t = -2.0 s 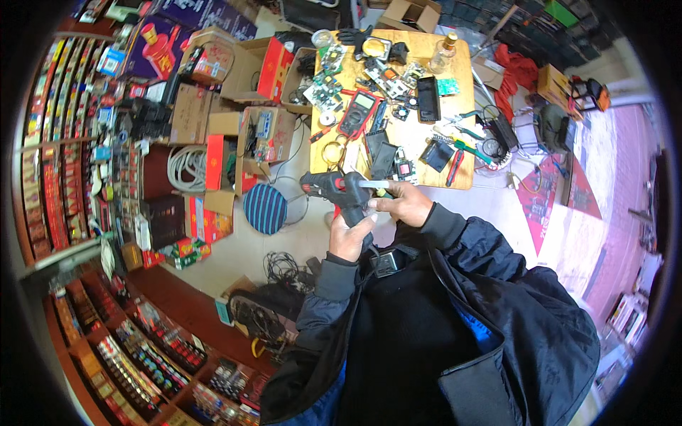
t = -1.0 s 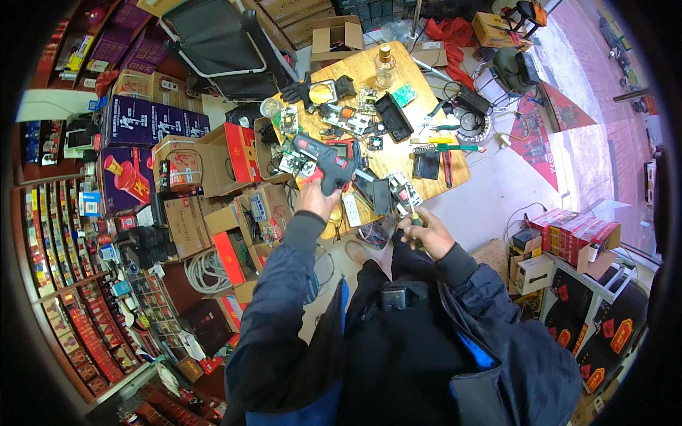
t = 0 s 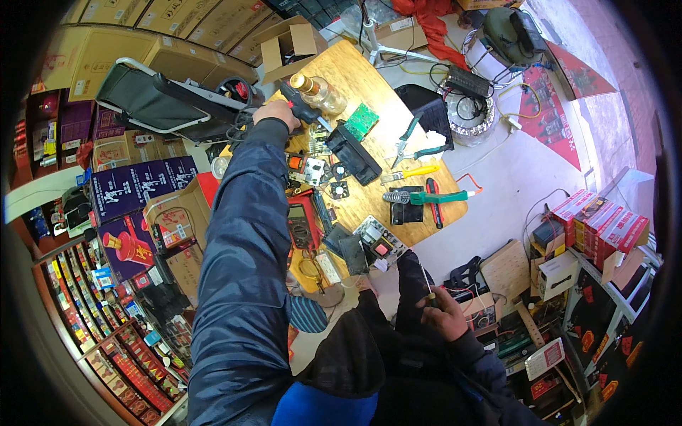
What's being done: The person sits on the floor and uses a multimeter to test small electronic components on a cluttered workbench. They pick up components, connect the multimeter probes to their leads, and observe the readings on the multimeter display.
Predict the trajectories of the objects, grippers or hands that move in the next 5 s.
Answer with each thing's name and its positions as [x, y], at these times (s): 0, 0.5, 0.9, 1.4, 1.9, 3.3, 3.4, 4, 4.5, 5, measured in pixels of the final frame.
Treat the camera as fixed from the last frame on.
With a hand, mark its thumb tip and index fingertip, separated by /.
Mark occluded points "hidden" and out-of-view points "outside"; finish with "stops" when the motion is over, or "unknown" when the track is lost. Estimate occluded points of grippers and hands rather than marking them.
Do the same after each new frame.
black and red hot glue gun: [298, 104] [314, 120] [299, 119] stops
green and yellow screwdriver: [432, 295] [422, 286] [367, 226] [348, 201] stops
left hand: [298, 125]/[282, 117] [320, 130]/[310, 111] [340, 287]/[336, 278] [311, 328]/[307, 323] [254, 348]/[249, 341] [256, 368]/[250, 362] [260, 367]/[255, 361] [254, 315]/[252, 306] [254, 296]/[255, 288] [258, 276]/[259, 269]
right hand: [427, 310]/[425, 289] [417, 304]/[419, 270] [360, 229]/[357, 220] [359, 228]/[362, 210] outside unknown

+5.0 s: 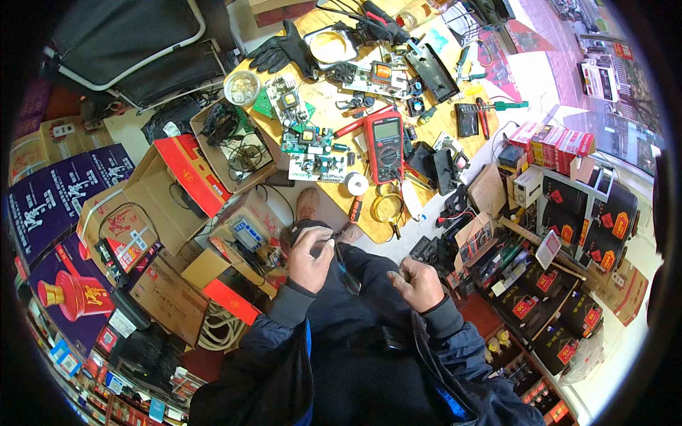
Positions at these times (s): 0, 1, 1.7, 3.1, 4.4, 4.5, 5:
orange-handled screwdriver: [356, 209] [356, 209] [355, 204] [406, 236] [408, 233] [403, 232] [384, 246]
white solder wire spool: [356, 184] [356, 184] [356, 184] [356, 184] [321, 97] stops
white circuit board with capacitors: [318, 166] [318, 166] [318, 166] [318, 166] [318, 166] [318, 166] [307, 146]
left hand: [331, 244]/[329, 233] [324, 199]/[323, 200] [350, 208]/[337, 199] [359, 212]/[352, 195] [340, 139]/[332, 120] [336, 172]/[327, 163] [278, 156]/[285, 154]
right hand: [390, 276]/[407, 280] [377, 243]/[389, 249] [384, 251]/[391, 252] [399, 238]/[399, 232] [401, 239]/[403, 233] [398, 237]/[401, 229] [382, 241]/[386, 228]

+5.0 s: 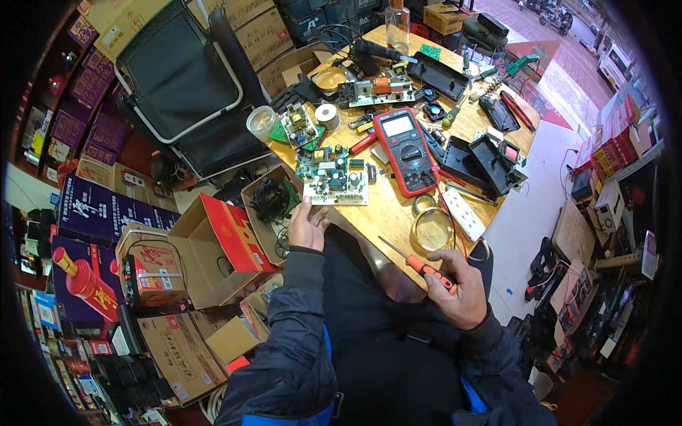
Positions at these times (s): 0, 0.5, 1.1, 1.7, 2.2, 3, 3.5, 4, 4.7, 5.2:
orange-handled screwdriver: [426, 271] [443, 275] [447, 267] [486, 155] hidden hidden [463, 142] [403, 92] [375, 110] [375, 110]
white circuit board with capacitors: [336, 187] [321, 195] [328, 155] stops
red digital multimeter: [406, 151] [406, 151] [406, 151] [406, 151] [406, 135] [433, 100] stops
dark blue cylindrical capacitor: [372, 174] [372, 174] [372, 174] [373, 174] [366, 173] [366, 175] [361, 183] [356, 182] stops
red multimeter probe: hidden hidden hidden hidden hidden [431, 167] [431, 167] [431, 167] [419, 158] [406, 174]
left hand: [303, 196]/[312, 198] [286, 213]/[294, 211] [310, 192]/[316, 188] [381, 180]/[371, 167] [368, 178]/[363, 168] [370, 181]/[365, 170] [362, 189]/[362, 175] [358, 186]/[352, 175] stops
right hand: [430, 278]/[433, 258] [446, 282]/[450, 265] [452, 278]/[453, 262] [462, 159]/[474, 152] [401, 160]/[432, 117] [417, 114]/[447, 92] [454, 157]/[445, 139] [407, 92]/[405, 82] [433, 159]/[435, 160] [439, 165]/[440, 162]

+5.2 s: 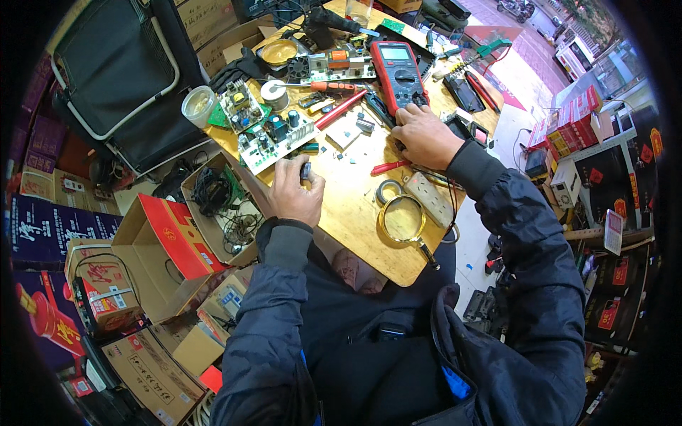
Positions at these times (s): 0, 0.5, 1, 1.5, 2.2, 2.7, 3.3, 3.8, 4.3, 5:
black cylindrical capacitor: [365, 126] [365, 126] [365, 126] [365, 126] [365, 126] [365, 126] [365, 126] [365, 126] [365, 126] [350, 130]
tiny black chip: hidden hidden hidden [345, 183] [348, 192] [351, 199] stops
right hand: [401, 146]/[401, 143] [375, 176]/[373, 166] [368, 163]/[367, 155] [354, 181]/[351, 174] [345, 206]/[346, 203] [349, 174]/[354, 168] [354, 185]/[351, 185] [347, 166]/[343, 154] [330, 169]/[326, 167] [356, 135]/[344, 126]

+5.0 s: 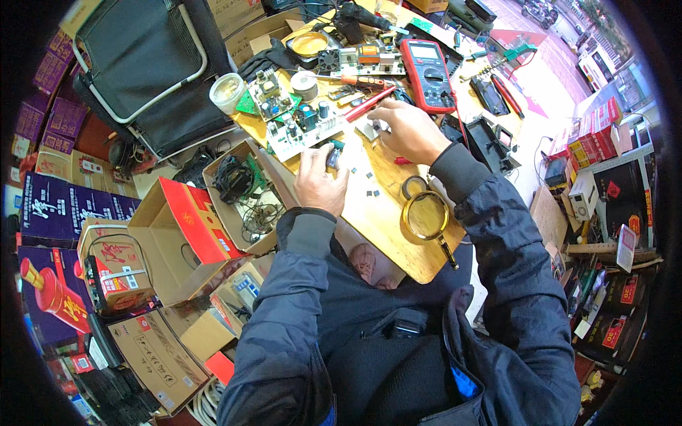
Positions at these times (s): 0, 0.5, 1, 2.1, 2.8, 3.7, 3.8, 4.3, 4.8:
black cylindrical capacitor: [378, 125] [385, 134] [394, 118] stops
left hand: [339, 163]/[330, 145] [341, 166]/[333, 146] [346, 158]/[336, 148] [350, 173]/[354, 163] [367, 174]/[364, 166] [343, 173]/[335, 179] [344, 175]/[330, 191] stops
right hand: [383, 130]/[372, 120] [388, 144]/[380, 130] [408, 170]/[405, 158] [390, 163]/[390, 151] [477, 220]/[478, 211] [478, 218]/[480, 209] [475, 227]/[479, 215] [457, 240]/[465, 227] [489, 174]/[490, 171]

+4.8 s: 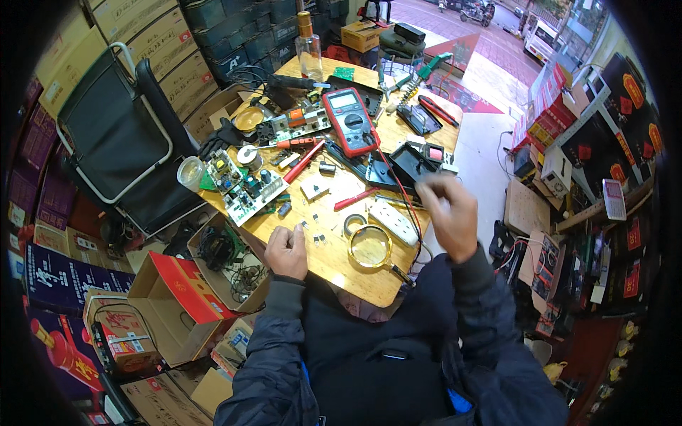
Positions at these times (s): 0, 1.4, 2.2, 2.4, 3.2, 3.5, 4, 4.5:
red digital multimeter: [351, 121] [330, 133] [312, 178] [287, 208] [302, 217] [296, 216] [293, 262] [346, 293]
left hand: [298, 227]/[290, 246] [304, 219]/[297, 234] [283, 200]/[319, 179] [261, 236]/[312, 211] [300, 231]/[330, 214] [270, 245]/[314, 203] [265, 272]/[297, 235] [346, 311]/[330, 276]
right hand: [420, 193]/[422, 189] [339, 140]/[338, 132] [334, 170]/[320, 123] [313, 212]/[304, 152] [333, 255]/[320, 211] [355, 232]/[345, 200] [376, 204]/[373, 193] [365, 296]/[356, 274]

